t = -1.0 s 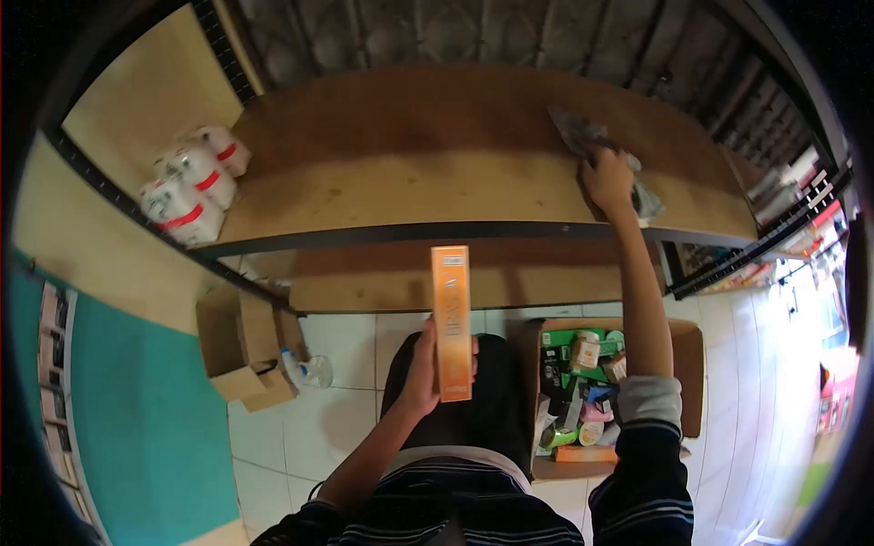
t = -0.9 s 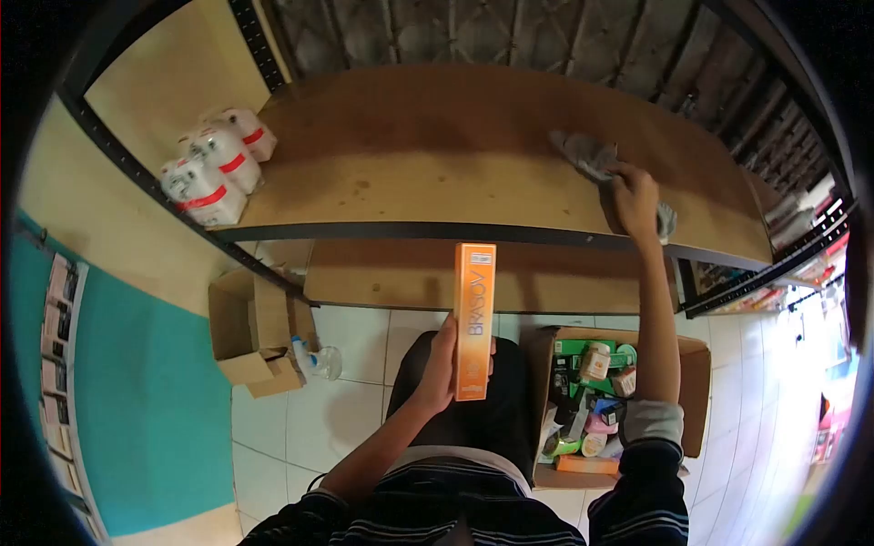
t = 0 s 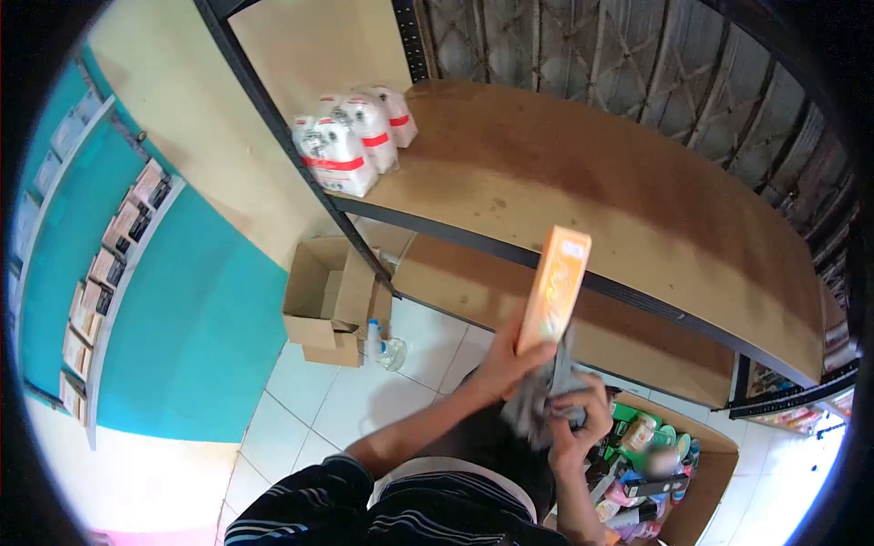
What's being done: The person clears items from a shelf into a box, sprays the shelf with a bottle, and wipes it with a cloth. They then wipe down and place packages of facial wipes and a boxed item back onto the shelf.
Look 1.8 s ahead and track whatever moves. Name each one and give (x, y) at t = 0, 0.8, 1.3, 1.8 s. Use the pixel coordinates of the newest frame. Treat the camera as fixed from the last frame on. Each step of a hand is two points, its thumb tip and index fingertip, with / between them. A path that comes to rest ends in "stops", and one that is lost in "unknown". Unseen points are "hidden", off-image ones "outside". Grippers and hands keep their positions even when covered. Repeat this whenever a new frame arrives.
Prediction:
tall orange Brasov box: (554, 291) (451, 140) (509, 155) (500, 157)
gray cleaning cloth: (546, 396) (533, 429) (533, 429) (572, 477)
left hand: (549, 342)/(546, 307) (470, 186)/(474, 152) (523, 211)/(531, 174) (493, 201)/(485, 163)
right hand: (555, 411)/(559, 401) (549, 438)/(549, 426) (549, 441)/(551, 429) (590, 461)/(583, 467)

